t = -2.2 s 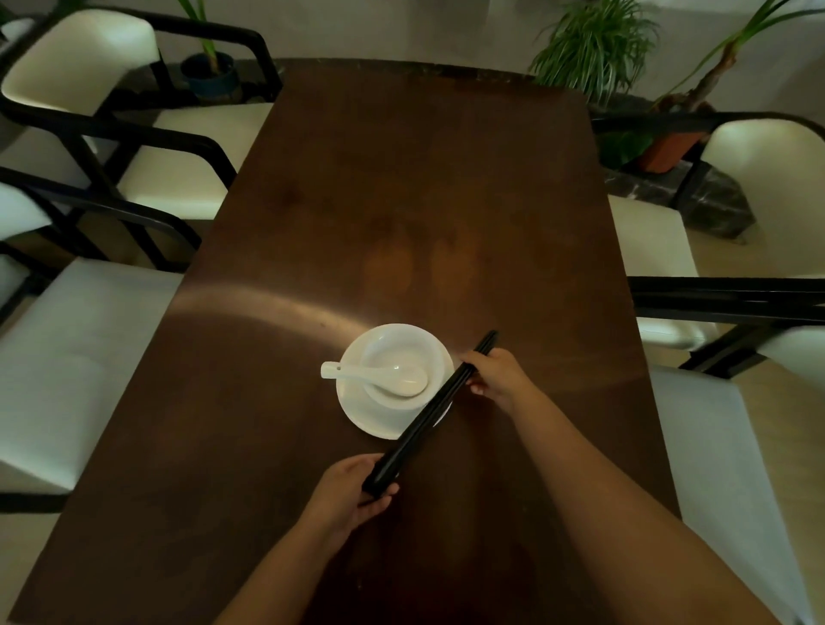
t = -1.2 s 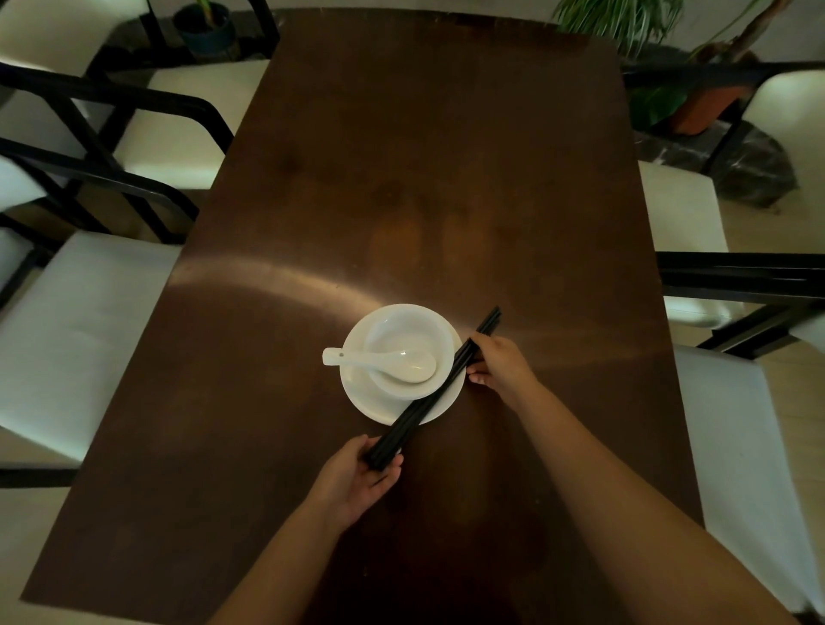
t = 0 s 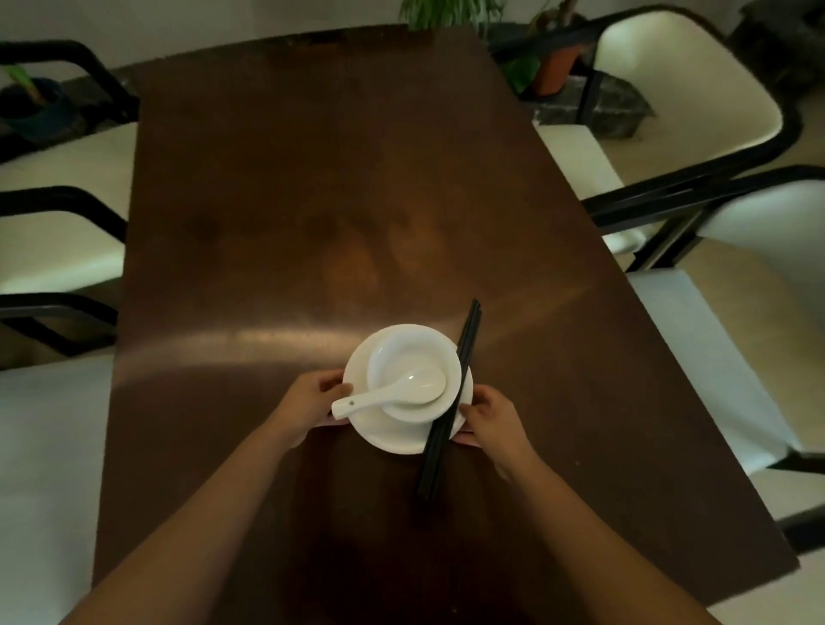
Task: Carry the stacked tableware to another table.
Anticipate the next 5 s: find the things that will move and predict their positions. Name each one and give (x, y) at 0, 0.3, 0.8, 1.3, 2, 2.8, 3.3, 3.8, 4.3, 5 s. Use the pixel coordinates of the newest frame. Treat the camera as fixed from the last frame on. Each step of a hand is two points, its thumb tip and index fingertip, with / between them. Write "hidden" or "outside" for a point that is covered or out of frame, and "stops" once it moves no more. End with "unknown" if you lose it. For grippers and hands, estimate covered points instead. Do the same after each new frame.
bundle of black chopsticks: (451, 398) (481, 406) (689, 496) outside outside hidden outside outside outside outside
white ceramic soup spoons, nested: (394, 393) (426, 397) (644, 468) outside outside hidden hidden outside outside outside
small white bowl: (414, 375) (446, 381) (680, 459) outside outside hidden hidden outside outside outside
round white plate: (407, 389) (436, 394) (645, 465) outside outside hidden outside outside outside outside
left hand: (352, 384)/(359, 373) (383, 386)/(387, 373) (568, 432)/(581, 420) outside outside outside outside outside outside outside
right hand: (458, 405)/(458, 391) (491, 413)/(493, 397) (718, 513)/(715, 490) outside outside unknown

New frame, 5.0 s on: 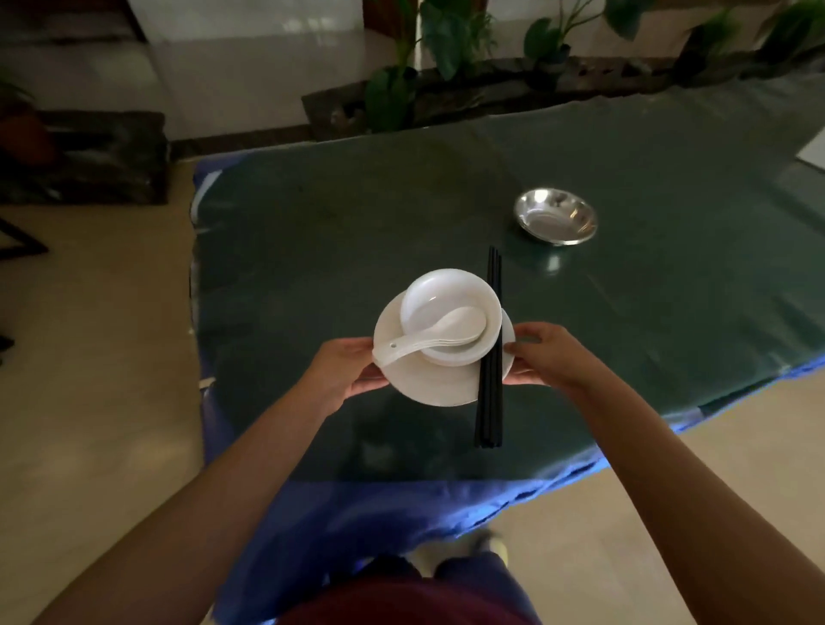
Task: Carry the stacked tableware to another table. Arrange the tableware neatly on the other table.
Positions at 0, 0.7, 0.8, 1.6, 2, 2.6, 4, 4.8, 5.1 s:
bundle of black chopsticks: (491, 348) (493, 303) (490, 304) (488, 308) (490, 305) (509, 288) (292, 297) stops
white ceramic soup spoons, nested: (434, 336) (465, 303) stops
small white bowl: (450, 317) (469, 288) stops
round white plate: (443, 343) (465, 308) (463, 310) stops
left hand: (393, 350)/(395, 345) (434, 323)/(426, 320) (431, 325)/(424, 322) (409, 354)/(418, 354) (499, 340)/(507, 342) (529, 327)/(535, 320) (303, 339)/(286, 326) (302, 359)/(288, 331) (311, 353)/(300, 332)
right hand: (506, 351)/(497, 339) (504, 300)/(497, 295) (502, 300)/(495, 295) (502, 288)/(497, 292) (469, 258)/(469, 259) (492, 239)/(490, 240) (282, 249)/(292, 250) (278, 286)/(268, 263) (281, 287)/(270, 266)

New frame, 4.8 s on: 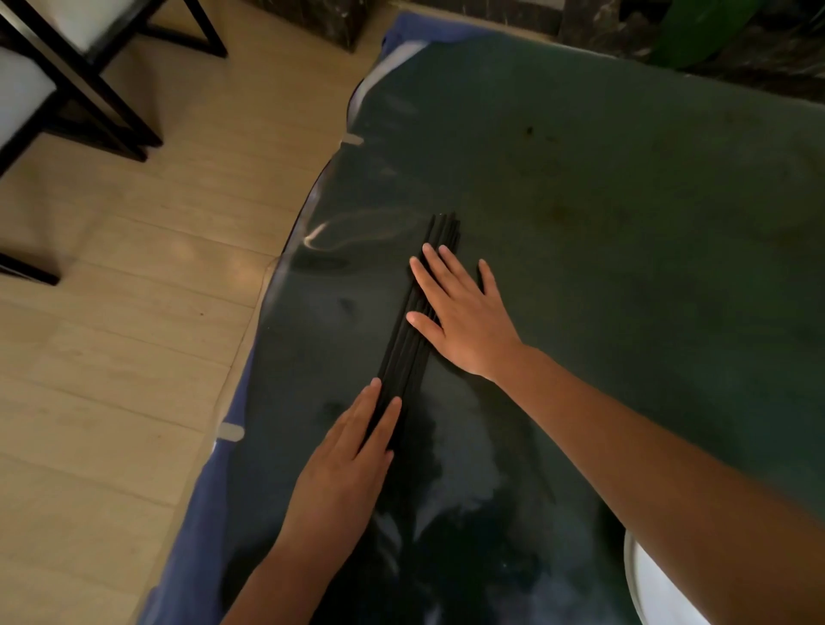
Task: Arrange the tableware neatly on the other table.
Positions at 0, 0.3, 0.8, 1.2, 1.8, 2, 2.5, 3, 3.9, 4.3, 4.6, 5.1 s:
white ceramic soup spoons, nested: outside outside outside outside outside outside (741, 561) (534, 351) (544, 341) stops
small white bowl: (805, 613) (805, 613) (805, 613) (805, 613) (805, 613) (805, 613) (805, 613) (805, 613) (805, 613) (781, 590) (749, 476) (655, 381)
left hand: (386, 465)/(388, 407) (403, 466)/(405, 420) (418, 460)/(411, 412) (418, 464)/(413, 416) outside outside (708, 621)/outside (518, 397)/(527, 390) outside/(808, 577) outside/(758, 591) (693, 546)/(703, 484) (611, 439)/(619, 390)
right hand: (411, 312)/(417, 257) (415, 315)/(417, 262) (429, 247)/(435, 205) (467, 250)/(461, 221) outside outside/(806, 572) (803, 494)/(764, 470) (567, 297)/(540, 293) outside/(813, 509) outside/(823, 597) (823, 523)/(807, 476) (709, 410)/(691, 374)

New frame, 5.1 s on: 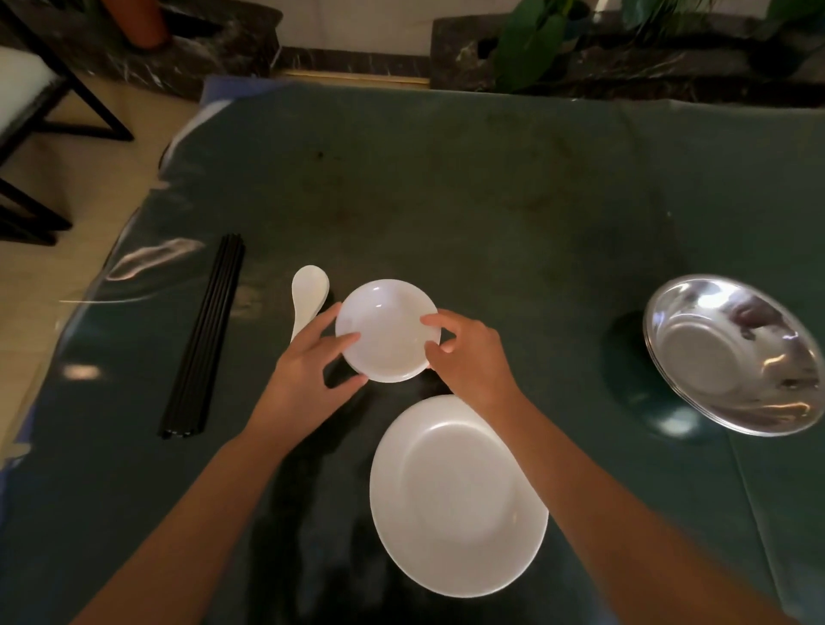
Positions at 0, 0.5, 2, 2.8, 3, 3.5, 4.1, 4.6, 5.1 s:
small white bowl: (388, 330) (388, 341) (388, 341) (388, 341) (388, 341) (388, 341) (387, 337) (380, 301) (378, 303)
round white plate: (459, 496) (459, 496) (536, 376) (526, 351) (525, 333) (526, 322) stops
left hand: (360, 386)/(359, 343) (359, 411)/(342, 351) (484, 423)/(478, 399) (493, 427)/(509, 401) (495, 398)/(510, 375) (494, 379)/(500, 351) (337, 354)/(346, 351) (339, 319)/(346, 320) (284, 400)/(294, 355)
right hand: (431, 344)/(421, 319) (465, 380)/(458, 341) (598, 419)/(608, 386) (554, 429)/(556, 397) (550, 408)/(554, 377) (528, 377)/(533, 357) (417, 362)/(418, 352) (411, 323)/(406, 319) (328, 246)/(327, 215)

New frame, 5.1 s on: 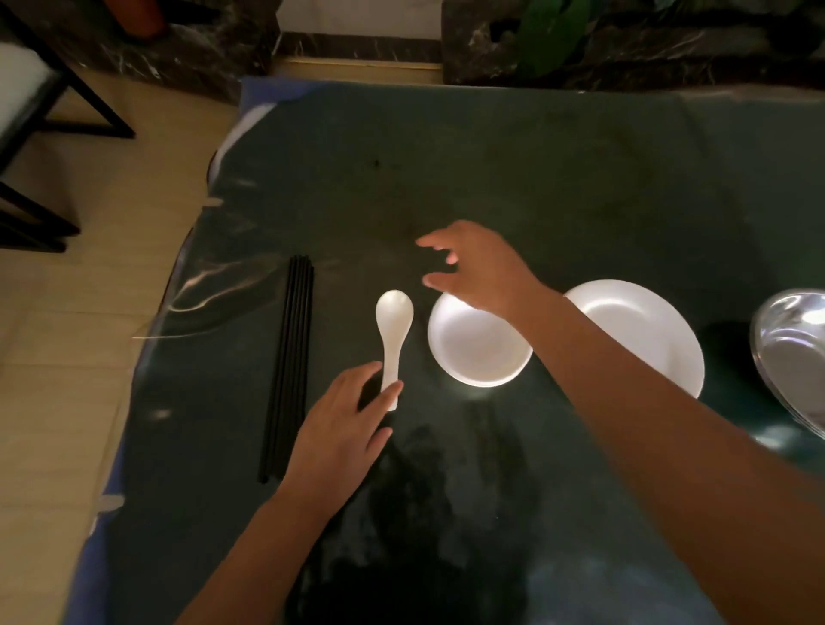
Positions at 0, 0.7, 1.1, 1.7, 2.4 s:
bundle of black chopsticks: (287, 370) (287, 370) (287, 370) (300, 359) (296, 352)
white ceramic soup spoons, nested: (392, 347) (377, 332) stops
left hand: (381, 437)/(389, 389) (374, 401)/(383, 366) (299, 491)/(314, 427) (294, 467)/(307, 425) (293, 474)/(311, 416)
right hand: (425, 275)/(419, 240) (380, 287)/(365, 283) (308, 266)/(303, 237) (296, 267)/(303, 249) (314, 245)/(321, 237)

